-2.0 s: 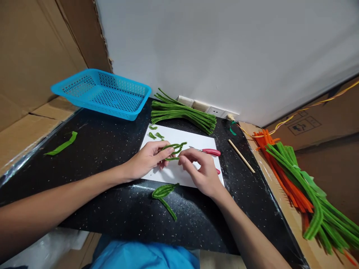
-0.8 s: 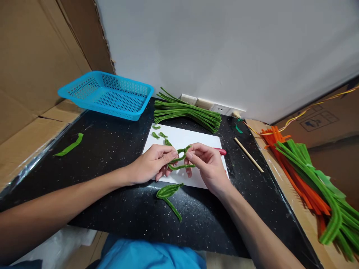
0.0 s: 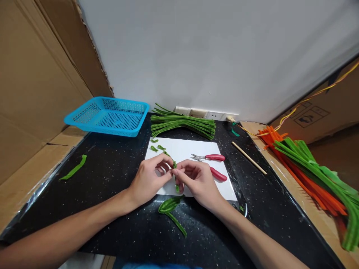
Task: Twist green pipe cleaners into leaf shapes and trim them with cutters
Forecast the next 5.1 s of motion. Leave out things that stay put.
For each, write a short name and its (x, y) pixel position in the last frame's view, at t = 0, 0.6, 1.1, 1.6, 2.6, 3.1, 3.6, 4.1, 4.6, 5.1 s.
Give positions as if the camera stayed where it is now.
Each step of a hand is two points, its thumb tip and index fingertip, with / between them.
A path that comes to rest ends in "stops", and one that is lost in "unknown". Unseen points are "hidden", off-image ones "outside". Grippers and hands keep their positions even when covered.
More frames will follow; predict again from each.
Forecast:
green pipe cleaner twisted into a leaf: (176, 173) (174, 166) (174, 178) (172, 181) (172, 181) (169, 176) (171, 173) (169, 181) (175, 179) (175, 182)
left hand: (173, 170)/(172, 169) (172, 154)/(169, 156) (182, 171)/(179, 178) (175, 176)/(175, 181) (168, 178)/(177, 183) (173, 168)/(174, 173) (176, 168)/(173, 171) (181, 172)/(173, 178) (181, 170)/(172, 174) (186, 175)/(176, 177)
right hand: (171, 173)/(174, 176) (178, 163)/(182, 166) (182, 173)/(177, 174) (175, 172)/(179, 182) (173, 177)/(179, 189) (178, 174)/(172, 169) (182, 170)/(175, 167) (183, 174)/(178, 176) (184, 172)/(183, 177) (181, 178)/(188, 182)

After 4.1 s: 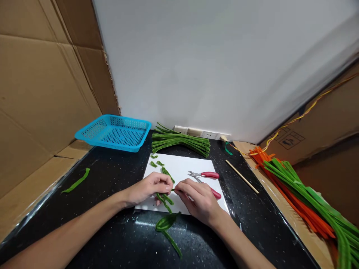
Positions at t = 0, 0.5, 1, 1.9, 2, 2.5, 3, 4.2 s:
green pipe cleaner twisted into a leaf: (167, 197) (172, 194) (171, 197) (175, 195) (176, 196) (173, 184) (175, 178) (176, 185)
left hand: (177, 188)/(170, 193) (178, 186)/(170, 189) (182, 191)/(173, 193) (178, 190)/(175, 189) (178, 189)/(176, 190) (174, 182)/(172, 180) (171, 180)/(171, 168) (176, 181)/(174, 178)
right hand: (179, 190)/(175, 192) (180, 188)/(179, 192) (177, 193)/(184, 198) (175, 190)/(176, 191) (175, 191)/(178, 192) (177, 181)/(176, 178) (182, 181)/(183, 179) (182, 186)/(190, 190)

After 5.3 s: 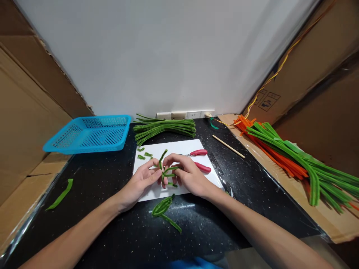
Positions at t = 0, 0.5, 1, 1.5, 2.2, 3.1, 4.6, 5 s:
green pipe cleaner twisted into a leaf: (167, 170) (164, 167) (161, 171) (166, 173) (166, 162) (165, 169) (160, 167) (163, 169)
left hand: (165, 170)/(162, 171) (162, 169)/(160, 166) (159, 173)/(158, 171) (157, 172)/(152, 175) (159, 167)/(157, 166) (160, 176)/(165, 175) (160, 163)/(158, 171) (160, 163)/(163, 162)
right hand: (175, 174)/(163, 169) (168, 171)/(162, 171) (174, 170)/(162, 176) (171, 175)/(165, 181) (174, 159)/(167, 166) (162, 169)/(166, 172) (162, 169)/(158, 163) (163, 168)/(164, 175)

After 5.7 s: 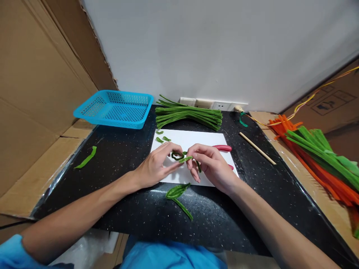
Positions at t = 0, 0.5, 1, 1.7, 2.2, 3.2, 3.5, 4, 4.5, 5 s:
green pipe cleaner twisted into a leaf: (184, 158) (184, 156) (188, 158) (190, 154) (190, 155) (190, 152) (189, 151) (191, 149) (190, 153) (189, 157)
left hand: (183, 163)/(184, 156) (189, 163)/(184, 163) (186, 158)/(185, 164) (186, 161)/(185, 150) (187, 161)/(186, 152) (185, 156)/(180, 152) (182, 153)/(177, 153) (180, 151)/(174, 154) (183, 152)/(179, 149) (183, 155)/(180, 152)
right hand: (190, 154)/(189, 158) (187, 161)/(181, 154) (192, 161)/(188, 166) (191, 156)/(188, 154) (192, 157)/(189, 151) (194, 150)/(198, 155) (193, 150)/(198, 156) (193, 151)/(198, 153) (193, 155)/(197, 155) (197, 160)/(198, 165)

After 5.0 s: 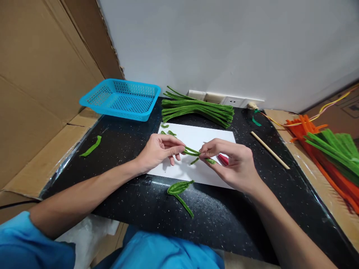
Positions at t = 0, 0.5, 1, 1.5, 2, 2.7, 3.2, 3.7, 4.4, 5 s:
green pipe cleaner twisted into a leaf: (195, 154) (197, 154) (194, 154) (194, 157) (191, 157) (188, 155) (187, 158) (186, 155) (189, 149) (186, 150)
left hand: (189, 151)/(185, 148) (190, 152)/(184, 149) (193, 152)/(191, 151) (192, 157)/(189, 162) (190, 160)/(190, 163) (188, 159)/(190, 160) (188, 163)/(192, 164) (190, 160)/(191, 160) (186, 146)/(183, 140) (186, 146)/(182, 142)
right hand: (203, 157)/(204, 163) (198, 158)/(200, 159) (194, 155)/(194, 154) (189, 158)/(190, 156) (192, 156)/(191, 155) (190, 156)/(192, 158) (188, 159)/(192, 164) (189, 157)/(192, 159) (191, 154)/(195, 157) (189, 154)/(196, 166)

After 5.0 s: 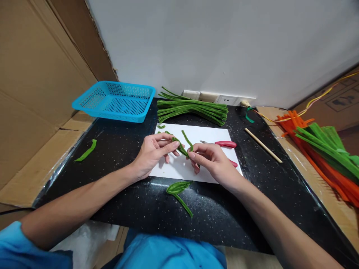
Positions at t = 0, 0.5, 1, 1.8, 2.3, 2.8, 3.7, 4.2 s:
green pipe cleaner twisted into a leaf: (183, 149) (186, 149) (186, 148) (187, 153) (187, 155) (192, 151) (183, 164) (181, 160)
left hand: (182, 145)/(178, 142) (185, 149)/(180, 134) (186, 149)/(181, 147) (186, 150)/(183, 150) (182, 154)/(184, 156) (179, 148)/(184, 149) (191, 164)/(186, 165) (188, 155)/(180, 162)
right hand: (186, 153)/(193, 164) (192, 149)/(199, 162) (191, 150)/(195, 160) (192, 147)/(191, 154) (191, 147)/(192, 157) (200, 141)/(200, 154) (187, 157)/(185, 159) (188, 151)/(188, 155)

